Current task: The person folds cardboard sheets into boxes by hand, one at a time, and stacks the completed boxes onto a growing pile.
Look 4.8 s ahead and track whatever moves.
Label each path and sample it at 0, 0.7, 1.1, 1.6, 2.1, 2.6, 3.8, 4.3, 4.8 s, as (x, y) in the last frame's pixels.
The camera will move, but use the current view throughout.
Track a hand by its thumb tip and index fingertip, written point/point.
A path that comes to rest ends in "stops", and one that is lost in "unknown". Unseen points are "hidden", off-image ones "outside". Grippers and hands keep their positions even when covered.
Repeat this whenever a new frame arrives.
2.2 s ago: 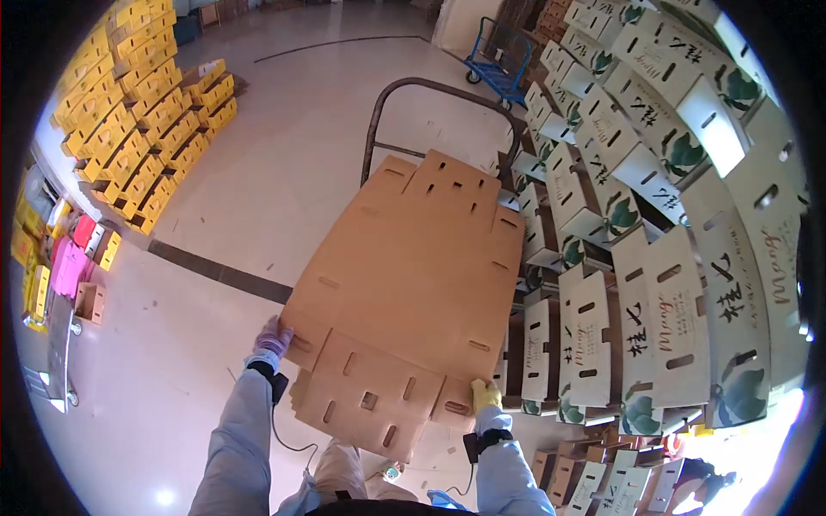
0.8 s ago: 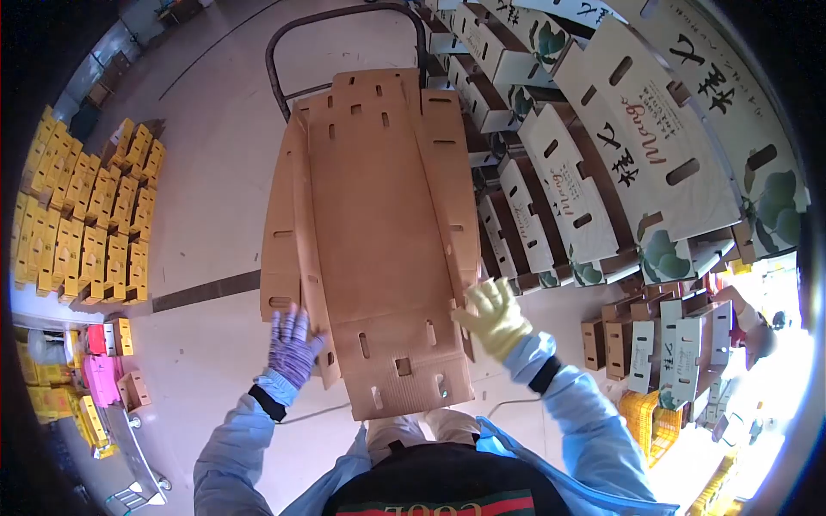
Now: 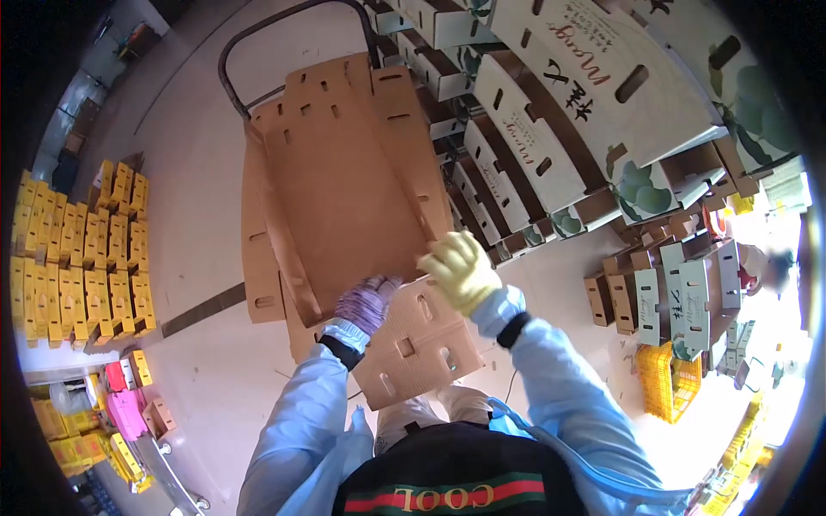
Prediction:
cardboard mango box folded from a flat sheet: (346, 213) (331, 197) (316, 196) (321, 192) (314, 188) (255, 253) (303, 242) (309, 237) (291, 242)
left hand: (398, 299)/(398, 279) (338, 287)/(344, 286) (276, 306)/(269, 294) (346, 321)/(331, 270) (345, 327)/(338, 299) (362, 244)/(359, 231) (369, 333)/(353, 305) (367, 314)/(363, 303) (280, 300)/(295, 291)
right hand: (437, 278)/(428, 263) (418, 278)/(419, 240) (395, 255)/(411, 222) (384, 288)/(362, 257) (391, 305)/(373, 280) (364, 398)/(357, 387) (381, 306)/(381, 284) (451, 371)/(458, 330) (370, 270)/(377, 243)

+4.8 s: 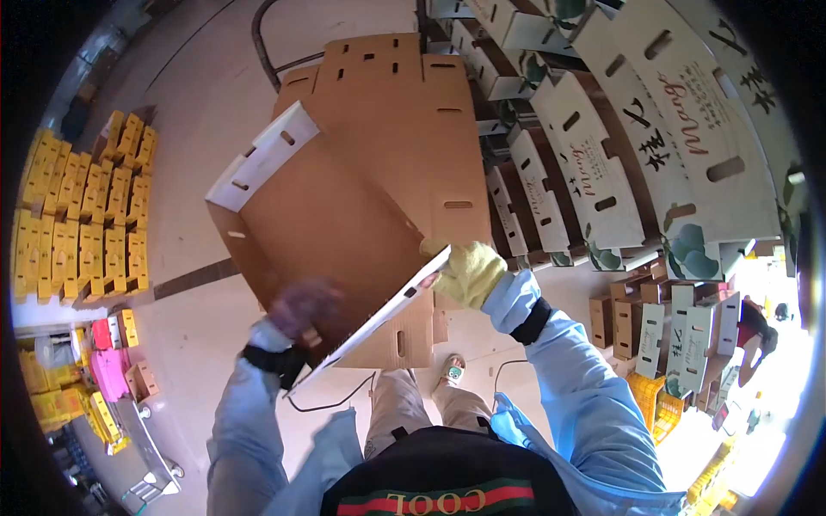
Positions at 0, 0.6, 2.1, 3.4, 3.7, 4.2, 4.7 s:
cardboard mango box folded from a flat sheet: (329, 239) (290, 230) hidden hidden hidden hidden hidden
cardboard mango box folded from a flat sheet: (381, 174) (381, 174) (381, 174) (381, 174) (381, 174) (358, 181) (369, 189)
left hand: (310, 306)/(328, 297) (354, 329)/(343, 303) unknown
right hand: (420, 285)/(427, 254) (385, 275)/(362, 244) unknown

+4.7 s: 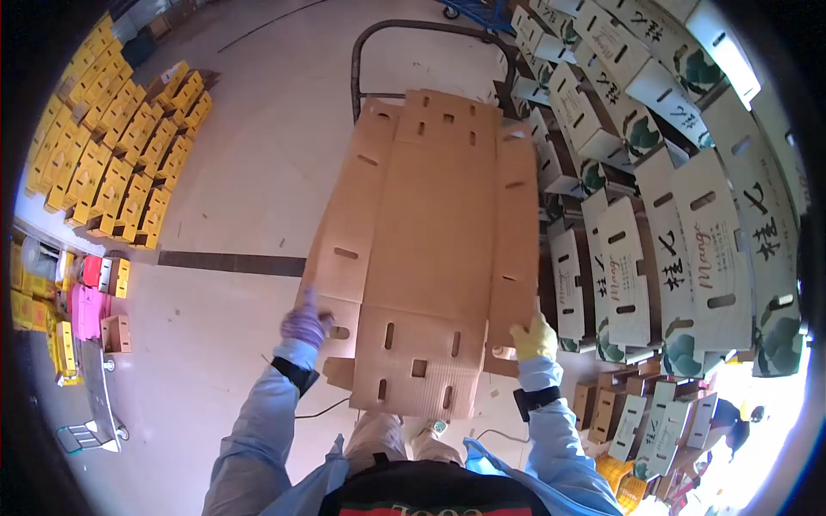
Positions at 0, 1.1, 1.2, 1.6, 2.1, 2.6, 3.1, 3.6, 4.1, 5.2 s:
cardboard mango box folded from a flat sheet: (430, 245) (432, 258) (434, 256) (438, 259) (407, 261) (409, 245) (403, 230) (402, 227) (405, 231) (386, 289)
left hand: (331, 318)/(309, 287) (451, 363)/(453, 344) (453, 367)/(454, 353) (462, 355)/(458, 346) (351, 340)/(334, 316) (322, 356)/(330, 323) (385, 327)/(379, 293) (386, 366)/(395, 336) (409, 390)/(402, 352) (391, 394)/(372, 390)
right hand: (517, 326)/(530, 325) (486, 360)/(489, 340) (490, 376)/(496, 350) (528, 424)/(541, 377) (507, 342)/(515, 321) (484, 326)/(505, 306) (443, 344)/(441, 301) (449, 363)/(440, 328) (463, 367)/(461, 343) (486, 354)/(488, 338)

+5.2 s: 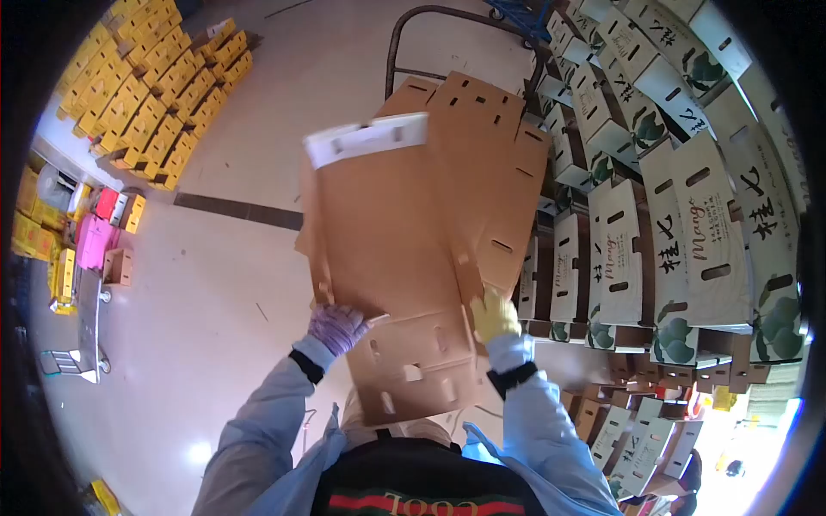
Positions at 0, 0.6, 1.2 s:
cardboard mango box folded from a flat sheet: (387, 239) (413, 226) (409, 226)
left hand: (370, 330)/(353, 324) (429, 348)/(442, 310) (424, 311)/(430, 304)
right hand: (472, 311)/(477, 296) (456, 324)/(465, 306) (511, 388)/(519, 350)

